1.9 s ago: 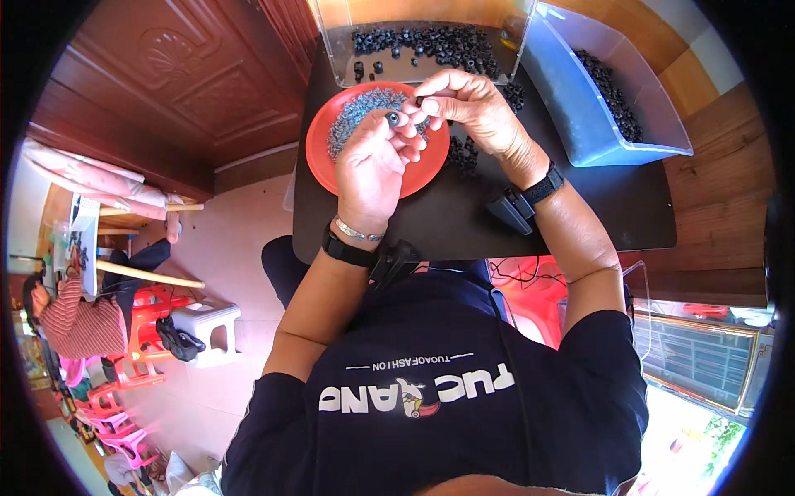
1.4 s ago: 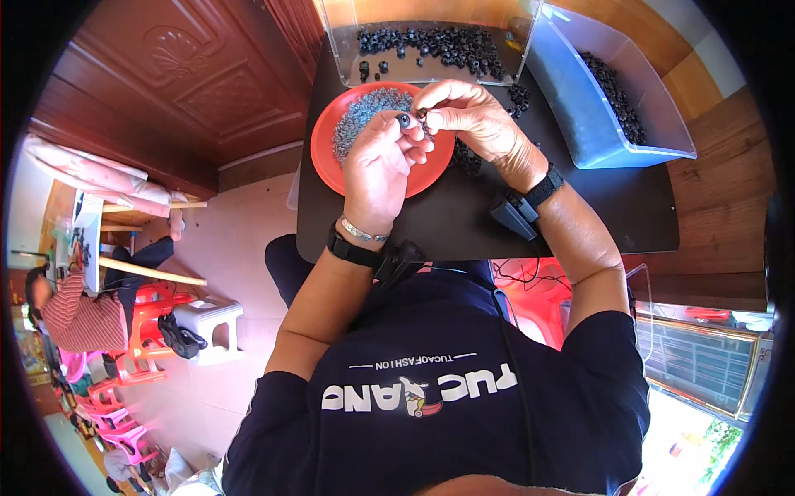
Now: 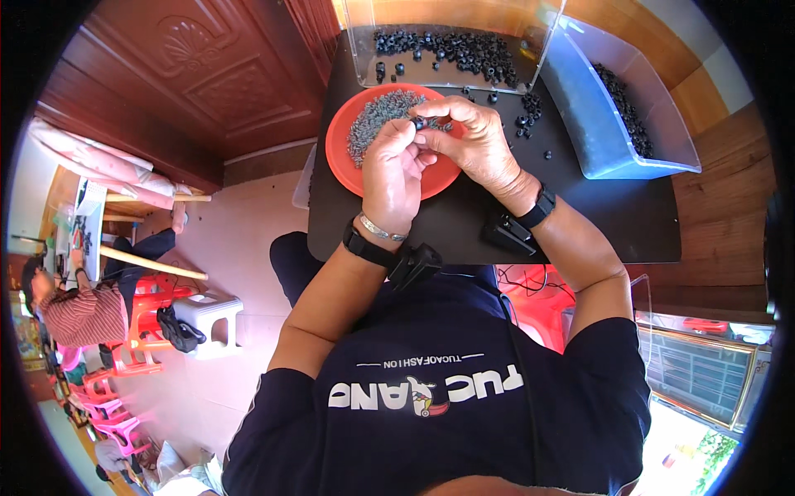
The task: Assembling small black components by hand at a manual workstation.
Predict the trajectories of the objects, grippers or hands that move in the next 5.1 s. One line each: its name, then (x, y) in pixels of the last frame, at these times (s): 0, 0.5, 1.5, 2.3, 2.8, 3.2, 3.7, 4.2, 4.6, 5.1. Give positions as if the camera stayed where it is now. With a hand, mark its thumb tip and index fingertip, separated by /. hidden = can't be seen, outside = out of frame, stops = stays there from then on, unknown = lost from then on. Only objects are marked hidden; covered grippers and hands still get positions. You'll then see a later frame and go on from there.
small black cylindrical cap: (417, 124) (425, 122) (425, 126) (588, 61) hidden hidden hidden hidden hidden hidden
left hand: (404, 123)/(410, 125) (405, 121)/(424, 116) (403, 122)/(427, 113) (393, 122)/(407, 126) (399, 121)/(413, 124) (413, 125)/(428, 127) (411, 123)/(425, 124) stops
right hand: (422, 139)/(417, 114) (431, 136)/(421, 108) (426, 136)/(422, 116) (575, 43)/(576, 31) (490, 94)/(489, 88) (440, 134)/(429, 117) (433, 139)/(424, 116) (426, 143)/(420, 118) stops

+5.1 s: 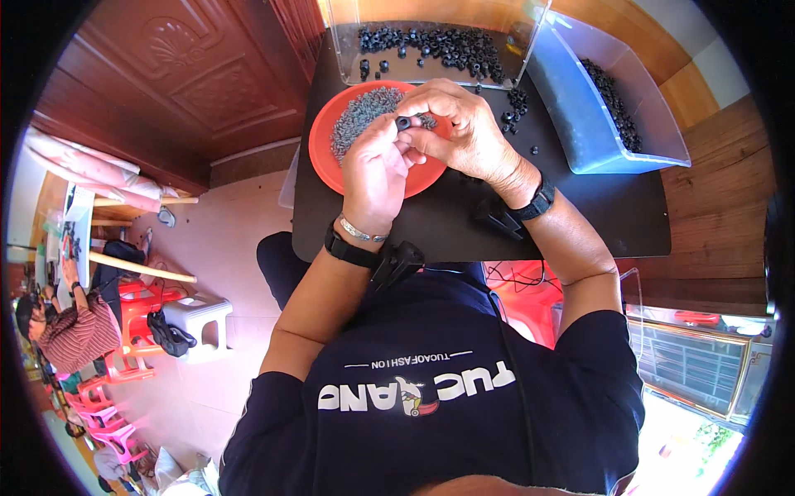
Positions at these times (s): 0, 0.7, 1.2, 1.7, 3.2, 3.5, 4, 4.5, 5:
small black cylindrical cap: (402, 123) (404, 122) (402, 124) (370, 112) (403, 123) (404, 122) (405, 124) (388, 126) hidden
left hand: (385, 121)/(406, 116) (385, 118)/(408, 112) (384, 120)/(403, 113) (357, 115)/(377, 114) (387, 119)/(404, 122) (389, 121)/(403, 125) (390, 122)/(404, 124) (375, 117)/(391, 117) (375, 117)/(388, 123)
right hand: (410, 136)/(405, 112) (413, 136)/(407, 109) (412, 136)/(404, 108) (424, 108)/(420, 102) (411, 112)/(402, 108) (411, 112)/(404, 111) (412, 118)/(407, 114) (410, 136)/(402, 118) (487, 110)/(485, 105)

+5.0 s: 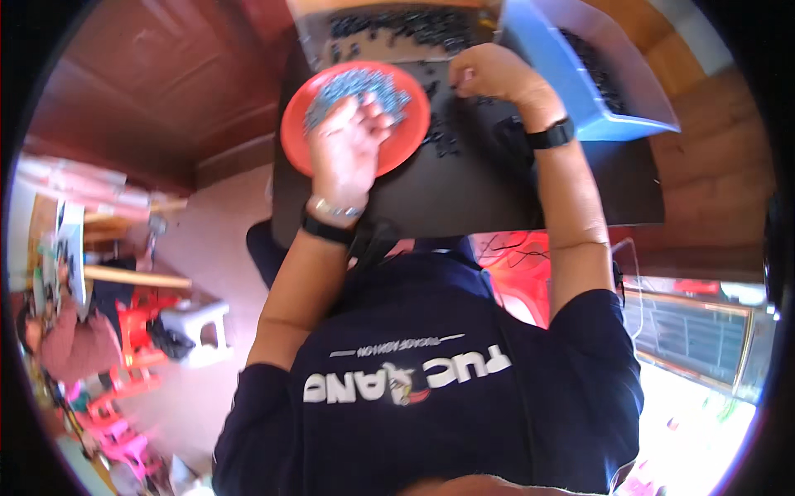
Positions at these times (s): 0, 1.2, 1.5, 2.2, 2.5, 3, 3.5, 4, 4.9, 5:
small black cylindrical cap: hidden (410, 95) (393, 106) (386, 102) (381, 104) (384, 104) (379, 101) stops
small black plastic insert: hidden hidden (427, 60) (393, 93) (390, 96) (390, 95) (384, 98) hidden hidden hidden
left hand: (345, 98)/(359, 103) (396, 98)/(417, 104) (377, 105)/(398, 110) (367, 102)/(386, 104) (363, 104)/(383, 104) (367, 105)/(385, 104) (361, 103)/(381, 102) (354, 102)/(366, 99) (357, 101)/(375, 84) (357, 100)/(377, 83)
right hand: (463, 84)/(461, 79) (453, 70)/(451, 63) (436, 60)/(423, 53) (403, 92)/(386, 84) (400, 97)/(384, 88) (400, 97)/(385, 88) (396, 102)/(381, 90) (383, 109)/(368, 84) stops

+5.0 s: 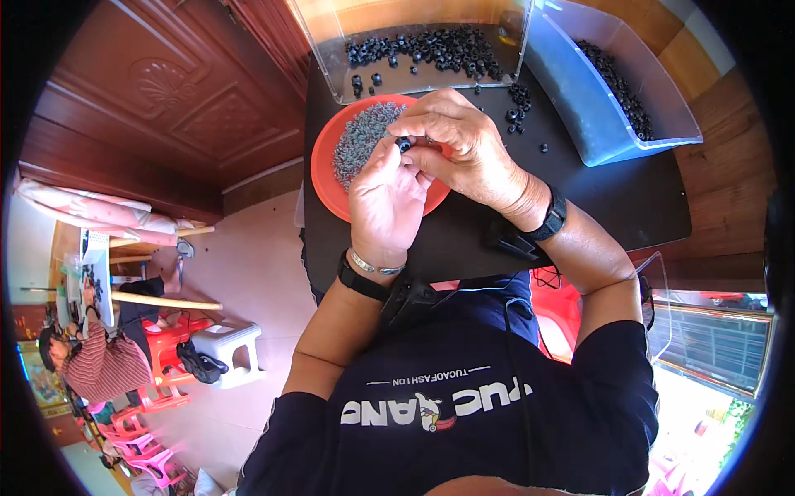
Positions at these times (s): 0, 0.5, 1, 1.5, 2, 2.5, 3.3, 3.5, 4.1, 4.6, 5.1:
small black cylindrical cap: (404, 144) (403, 147) (402, 143) (405, 145) (408, 148) (406, 150) (412, 155) (411, 154) (419, 155) (417, 152) (424, 156)
left hand: (387, 143)/(405, 123) (383, 146)/(404, 122) (384, 144)/(403, 122) (387, 140)/(408, 125) (385, 143)/(411, 129) (385, 145)/(411, 121) (390, 149)/(417, 145) (389, 147)/(417, 147) (394, 145)/(423, 156) (393, 145)/(418, 154) (400, 149)/(426, 153)
right hand: (411, 157)/(398, 130) (414, 154)/(398, 134) (412, 155)/(396, 131) (411, 158)/(405, 130) (410, 164)/(408, 137) (412, 162)/(403, 134) (415, 144)/(413, 143) (416, 144)/(412, 144) (423, 133)/(411, 134) (427, 134)/(412, 133) (430, 141)/(416, 141)

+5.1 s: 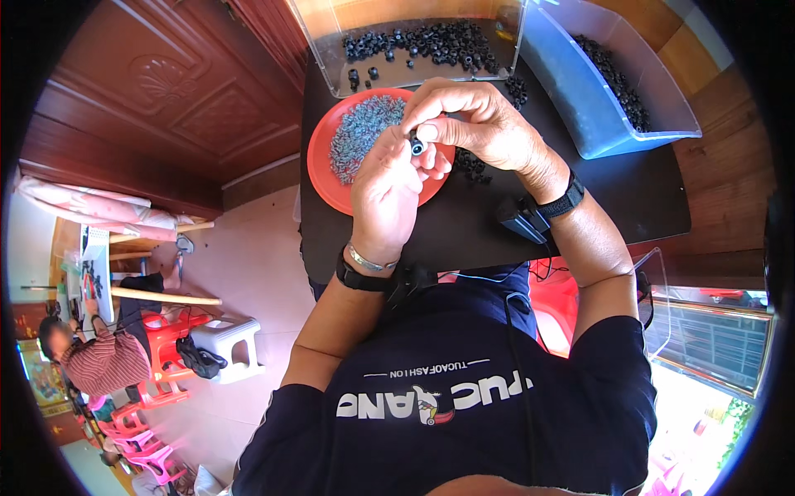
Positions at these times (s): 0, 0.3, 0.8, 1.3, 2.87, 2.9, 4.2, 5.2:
small black cylindrical cap: (417, 146) (412, 147) (401, 143) (399, 141) hidden hidden hidden hidden
small black cylindrical cap: hidden hidden hidden hidden hidden hidden (416, 141) (321, 72)
left hand: (393, 139)/(419, 144) (387, 138)/(421, 132) (380, 136)/(412, 108) (381, 133)/(408, 123) (385, 135)/(403, 144) (385, 135)/(404, 144) (397, 138)/(420, 133) (307, 77)/(332, 77)
right hand: (423, 131)/(409, 131) (420, 143)/(403, 133) (406, 160)/(391, 125) (402, 158)/(392, 129) (509, 99)/(508, 95) (507, 102)/(507, 97) (425, 151)/(411, 128) (414, 161)/(405, 153)

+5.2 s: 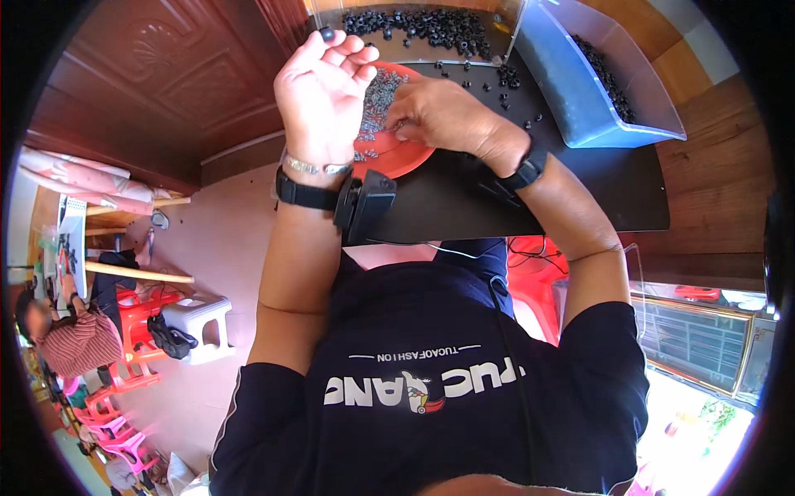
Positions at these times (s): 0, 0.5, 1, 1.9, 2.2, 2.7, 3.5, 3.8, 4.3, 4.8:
small black cylindrical cap: (327, 33) (357, 48) (402, 65) (409, 68) (409, 65) (415, 66) (400, 59) (421, 70) stops
tiny gray metal part: hidden (393, 89) (424, 55) hidden hidden hidden hidden hidden hidden hidden
small black plastic insert: hidden hidden hidden hidden hidden hidden hidden (445, 52) (437, 56) (431, 65)
left hand: (311, 37)/(336, 39) (342, 50)/(361, 55) (383, 63)/(397, 70) (390, 64)/(406, 67) (390, 62)/(412, 63) (394, 61)/(419, 66) (382, 57)/(404, 63) (402, 66)/(423, 74) (396, 65)/(422, 75) (402, 68)/(420, 79)
right hand: (404, 132)/(396, 124) (405, 91)/(395, 90) (431, 54)/(422, 52) (413, 79)/(409, 58) (416, 76)/(408, 57) (426, 73)/(415, 54) (474, 102)/(467, 93) (454, 59)/(441, 48) (443, 60)/(428, 50) (439, 65)/(426, 57)

